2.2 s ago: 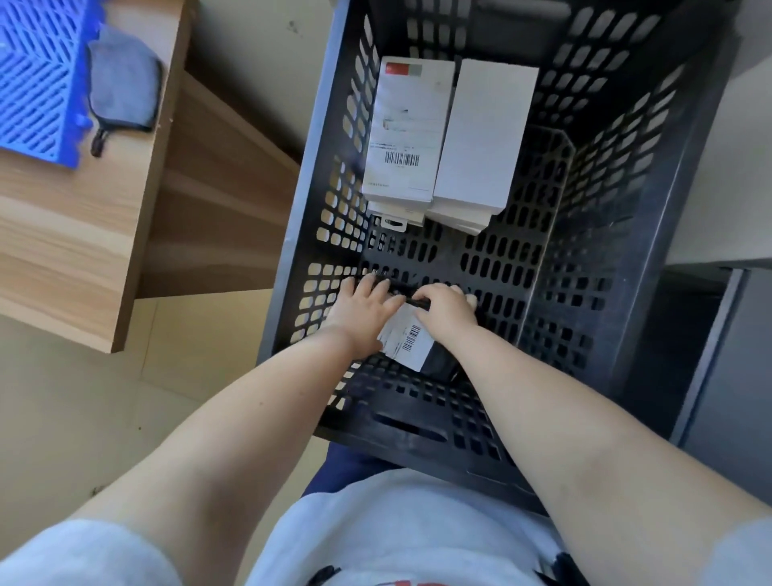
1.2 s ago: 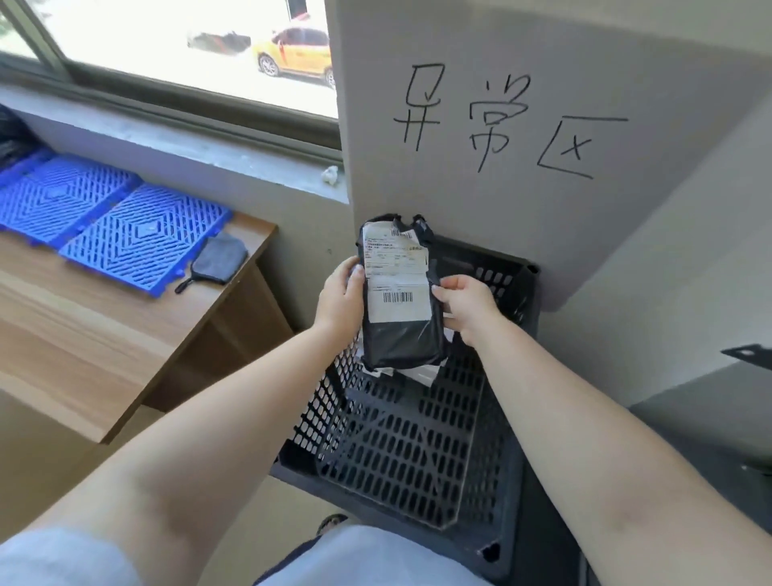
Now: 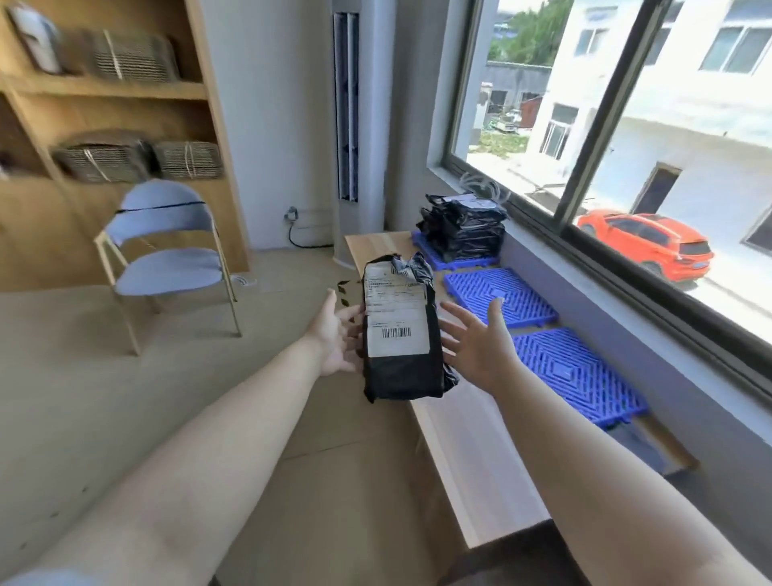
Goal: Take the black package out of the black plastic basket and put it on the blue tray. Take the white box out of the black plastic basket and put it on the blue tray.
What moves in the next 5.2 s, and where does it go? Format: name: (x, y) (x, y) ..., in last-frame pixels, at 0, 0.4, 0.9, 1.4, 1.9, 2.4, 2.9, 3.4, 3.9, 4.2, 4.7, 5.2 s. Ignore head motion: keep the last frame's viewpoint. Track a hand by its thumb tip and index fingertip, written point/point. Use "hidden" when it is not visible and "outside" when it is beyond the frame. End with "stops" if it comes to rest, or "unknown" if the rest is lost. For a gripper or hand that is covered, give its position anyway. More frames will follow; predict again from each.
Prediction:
black package with white label: (402, 329) (328, 283) (320, 211) (332, 183) (407, 195) (450, 184) (462, 197) (465, 197) (463, 197) (463, 197) hidden hidden
left hand: (332, 290)/(372, 308) (271, 256)/(299, 268) (272, 183)/(298, 195) (296, 155)/(316, 165) (389, 162)/(401, 178) (440, 153)/(449, 169) (459, 168)/(463, 183) (452, 193)/(466, 191) (452, 189)/(468, 185) (446, 194)/(466, 185) (395, 216)/(425, 201) (404, 353)/(437, 347)
right hand: (497, 296)/(437, 307) (386, 241)/(349, 256) (365, 174)/(338, 190) (366, 158)/(341, 172) (434, 172)/(417, 184) (478, 159)/(477, 177) (480, 177)/(480, 193) (456, 195)/(469, 193) (453, 197)/(471, 193) (441, 203)/(462, 200) (367, 224)/(390, 216) (367, 351)/(392, 365)

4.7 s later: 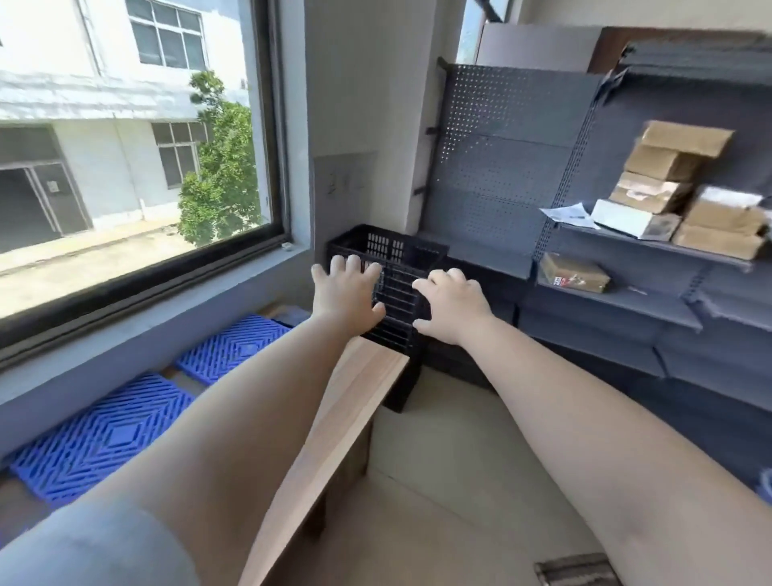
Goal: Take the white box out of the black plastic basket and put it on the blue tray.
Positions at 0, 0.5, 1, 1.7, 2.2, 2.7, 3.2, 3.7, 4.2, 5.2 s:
plain white box: (369, 263) (369, 263) (369, 263) (369, 263) (369, 263) (364, 261) (363, 266) (363, 262) (364, 246) (373, 248)
left hand: (383, 304)/(371, 269) (460, 283)/(460, 256) (463, 257)/(463, 238) (411, 228)/(401, 217) (390, 257)/(381, 251) (371, 250)/(366, 250) (357, 255)/(359, 261) (355, 252)/(358, 258) (360, 245)/(363, 248) (386, 251)/(378, 254)
right hand: (412, 321)/(415, 281) (477, 293)/(479, 270) (478, 267)/(480, 251) (431, 229)/(426, 214) (397, 255)/(389, 244) (375, 251)/(364, 249) (374, 258)/(366, 259) (371, 256)/(368, 259) (375, 240)/(367, 241) (379, 243)/(367, 244)

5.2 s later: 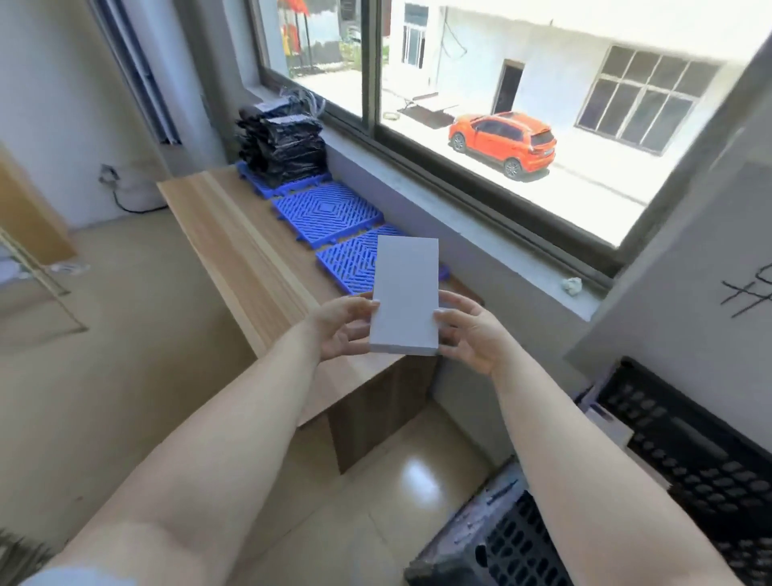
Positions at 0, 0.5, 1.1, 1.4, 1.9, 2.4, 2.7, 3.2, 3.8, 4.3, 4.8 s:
plain white box: (405, 295) (213, 218) (271, 149) (298, 146) (302, 170) (314, 176) (312, 175) (302, 167) hidden hidden hidden
left hand: (380, 308)/(382, 298) (178, 224)/(186, 217) (251, 148)/(255, 144) (281, 146)/(286, 147) (298, 173)/(305, 175) (310, 182)/(316, 185) (313, 177)/(319, 177) (314, 204)/(330, 196) (254, 341)/(288, 337) (250, 579)/outside outside
right hand: (432, 315)/(431, 295) (231, 231)/(238, 219) (294, 156)/(292, 157) (338, 146)/(315, 154) (330, 174)/(314, 181) (333, 189)/(324, 191) (326, 190)/(329, 199) (320, 207)/(337, 202) (230, 359)/(268, 362) outside outside

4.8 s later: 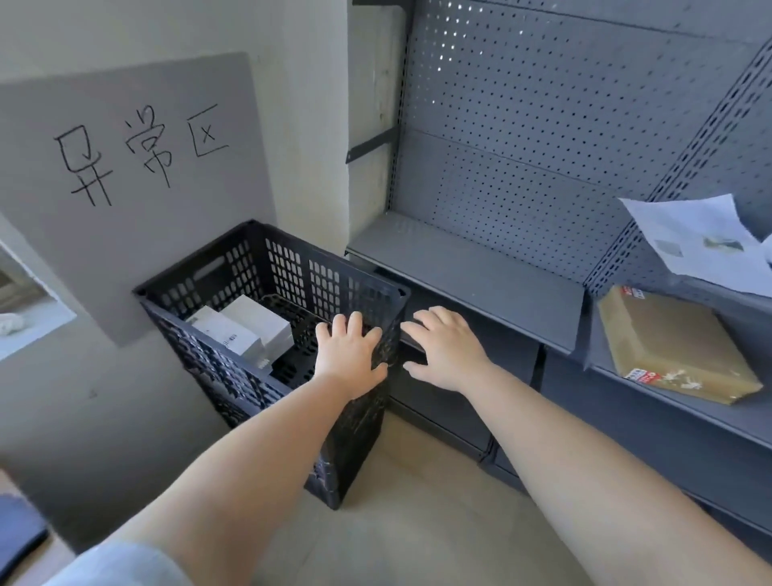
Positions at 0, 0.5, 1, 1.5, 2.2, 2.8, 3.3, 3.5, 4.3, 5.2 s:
plain white box with hang tab: (259, 324) (259, 324) (259, 324) (259, 324) (259, 324) (258, 318) (250, 286) (222, 268) outside hidden
left hand: (386, 359)/(375, 324) (334, 336)/(309, 311) (295, 326)/(265, 312) (275, 313)/(266, 311) (267, 338)/(264, 333) (276, 337)/(271, 342) (248, 293)/(253, 298) (222, 278)/(221, 284) outside unknown
right hand: (404, 360)/(404, 320) (343, 305)/(326, 281) (301, 297)/(284, 280) (272, 283)/(269, 300) (281, 291)/(269, 318) (280, 313)/(275, 315) (280, 278)/(265, 277) (260, 264)/(242, 262) (51, 523)/outside unknown

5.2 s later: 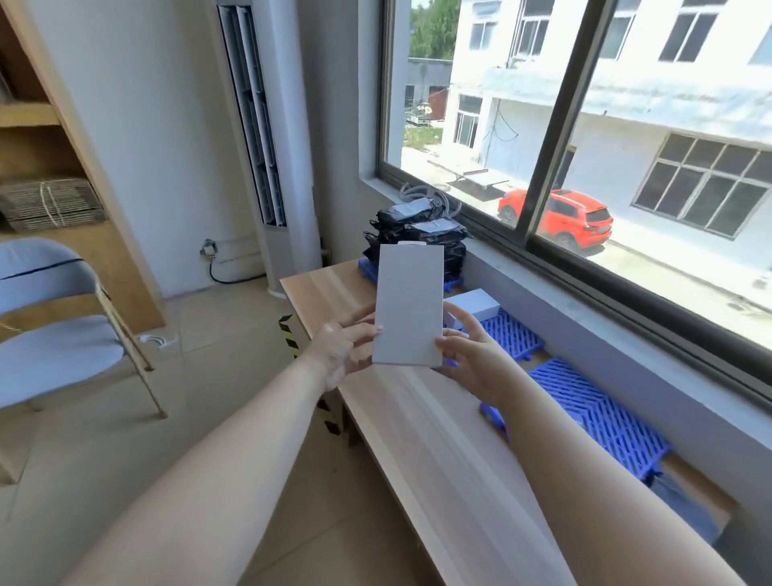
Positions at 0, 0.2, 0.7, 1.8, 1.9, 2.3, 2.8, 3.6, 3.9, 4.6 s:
plain white box with hang tab: (409, 304) (431, 257) (487, 292) (492, 325) stops
left hand: (383, 330)/(383, 306) (408, 273)/(408, 256) (465, 291)/(470, 284) (465, 306)/(477, 301) (465, 309)/(477, 301) (468, 311)/(481, 307) (510, 351)/(535, 350) outside unknown
right hand: (435, 344)/(436, 306) (449, 287)/(453, 260) (495, 310)/(503, 300) (473, 319)/(493, 314) (473, 319)/(492, 312) (470, 315)/(492, 310) (507, 378)/(542, 376) unknown

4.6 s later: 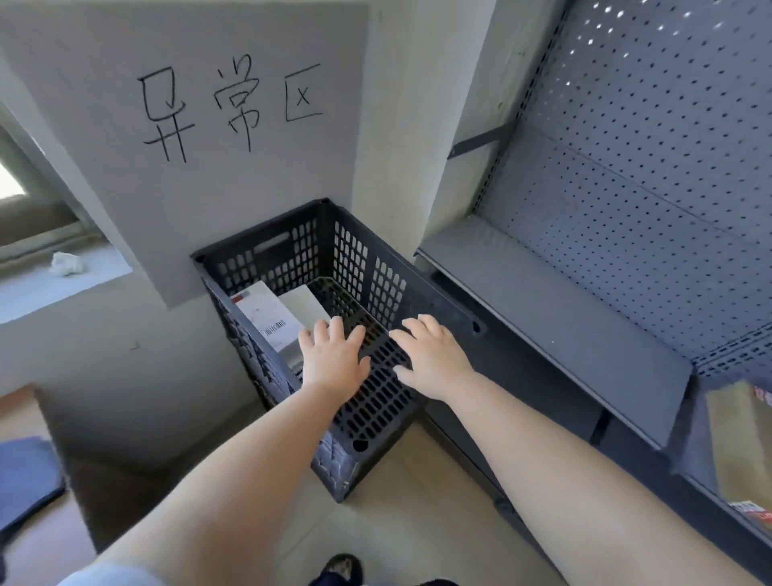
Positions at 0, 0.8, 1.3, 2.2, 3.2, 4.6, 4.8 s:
plain white box with hang tab: (305, 308) (305, 308) (305, 308) (310, 299) (277, 221) hidden hidden
left hand: (368, 356)/(356, 327) (352, 336)/(329, 326) (322, 353)/(313, 351) (319, 331)/(320, 333) (264, 229)/(254, 231) unknown
right hand: (396, 363)/(394, 327) (355, 315)/(337, 302) (338, 298)/(336, 309) (324, 297)/(323, 295) (305, 219)/(286, 212) unknown

